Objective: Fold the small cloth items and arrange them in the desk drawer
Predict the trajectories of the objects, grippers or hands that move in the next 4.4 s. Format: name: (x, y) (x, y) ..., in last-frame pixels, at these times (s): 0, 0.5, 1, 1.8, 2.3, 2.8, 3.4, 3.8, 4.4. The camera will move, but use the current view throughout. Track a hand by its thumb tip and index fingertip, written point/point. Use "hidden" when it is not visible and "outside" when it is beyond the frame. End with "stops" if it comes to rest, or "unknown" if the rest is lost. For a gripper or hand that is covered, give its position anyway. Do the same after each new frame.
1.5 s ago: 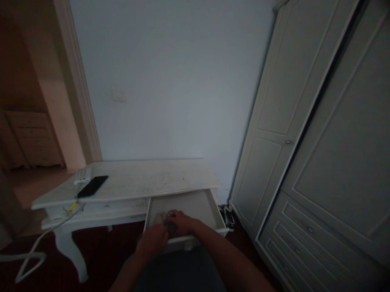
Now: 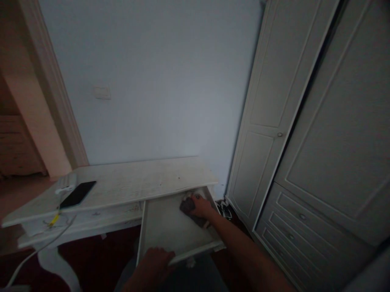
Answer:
small grey-brown patterned cloth: (193, 209) (164, 223) (196, 213) (174, 237) (173, 213) (209, 226) (164, 231) (179, 218) (176, 242)
left hand: (170, 267)/(173, 260) (177, 261)/(176, 254) (176, 250)/(173, 254) (166, 256)/(179, 226) (171, 214)/(172, 201) (209, 236)/(207, 226) (161, 234)/(167, 223) (181, 222)/(183, 213) (169, 246)/(181, 233)
right hand: (190, 215)/(190, 197) (165, 249)/(153, 234) (197, 221)/(193, 206) (198, 245)/(193, 237) (192, 242)/(196, 247) unknown

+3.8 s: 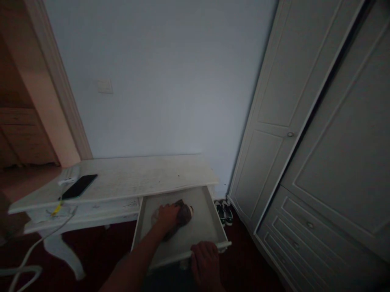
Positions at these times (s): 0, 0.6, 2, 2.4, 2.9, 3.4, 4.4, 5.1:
small grey-brown patterned cloth: (177, 217) (172, 240) (173, 236) (166, 237) (178, 227) (163, 222) (154, 216) (168, 205)
left hand: (178, 221)/(180, 211) (164, 244)/(178, 232) (161, 226)/(166, 220) (153, 225)/(158, 226) (152, 225)/(156, 228) stops
right hand: (195, 254)/(191, 252) (195, 255)/(191, 251) (179, 250)/(177, 223) (170, 251)/(164, 227) (182, 244)/(175, 214) (156, 235)/(160, 216) (153, 221)/(156, 211) (164, 210)/(170, 201)

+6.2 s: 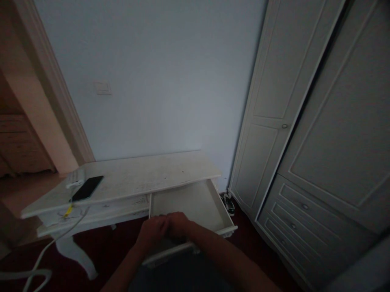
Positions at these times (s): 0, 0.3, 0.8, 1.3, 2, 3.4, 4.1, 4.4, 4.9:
small grey-brown patterned cloth: (171, 233) (190, 227) (169, 205) (194, 220) hidden (205, 196) (188, 194) (209, 201) (186, 225)
left hand: (168, 218)/(167, 225) (169, 218)/(166, 228) (169, 218)/(166, 227) (169, 218)/(166, 228) (169, 220)/(169, 223) (205, 204)/(204, 195) (187, 197)/(184, 191) (211, 209)/(208, 200) (180, 230)/(185, 216)
right hand: (163, 233)/(163, 222) (197, 233)/(191, 223) (170, 211)/(170, 201) (200, 225)/(195, 215) unknown

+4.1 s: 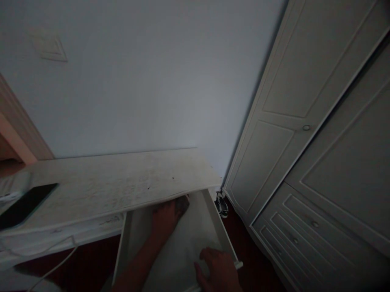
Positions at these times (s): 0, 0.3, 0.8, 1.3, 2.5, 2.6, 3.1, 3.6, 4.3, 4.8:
small grey-brown patterned cloth: (178, 207) (205, 216) (174, 251) (185, 211) (199, 215) (206, 227) (179, 266) (186, 211) (171, 266) (188, 230)
left hand: (177, 211)/(174, 202) (207, 228)/(203, 214) (165, 261)/(173, 237) (183, 218)/(186, 201) (200, 222)/(200, 207) (208, 237)/(209, 222) outside/(183, 252) (183, 216)/(188, 204) (158, 283)/(173, 250) (192, 241)/(191, 220)
right hand: (198, 266)/(200, 262) (200, 265)/(202, 262) (200, 262)/(202, 261) (198, 262)/(202, 262) (202, 260)/(201, 262) (202, 260)/(202, 261) (202, 259)/(204, 262) (203, 259)/(204, 262) (202, 258)/(203, 263) (200, 256)/(201, 260)

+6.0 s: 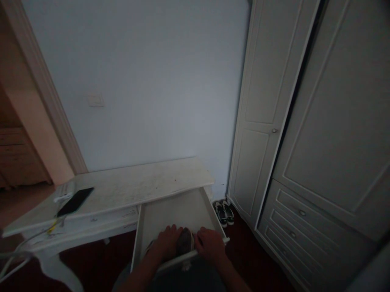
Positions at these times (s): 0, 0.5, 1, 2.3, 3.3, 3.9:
small grey-brown patterned cloth: (181, 242) (182, 241) (160, 211) (166, 233) hidden (204, 232)
left hand: (178, 251)/(183, 229) (179, 249)/(184, 230) (157, 214)/(160, 207) (166, 242)/(170, 222) unknown

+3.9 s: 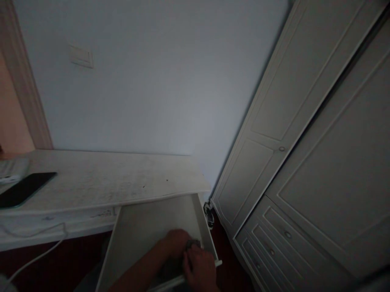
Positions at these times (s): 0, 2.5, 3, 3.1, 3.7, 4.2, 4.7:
small grey-brown patterned cloth: (190, 246) (147, 212) (168, 226) (171, 232) (162, 258) (123, 239) (115, 248)
left hand: (189, 253)/(187, 251) (144, 213)/(153, 201) (172, 238)/(181, 214) (178, 248)/(187, 221) (163, 269)/(168, 247) (105, 255)/(119, 229) (114, 265)/(120, 234)

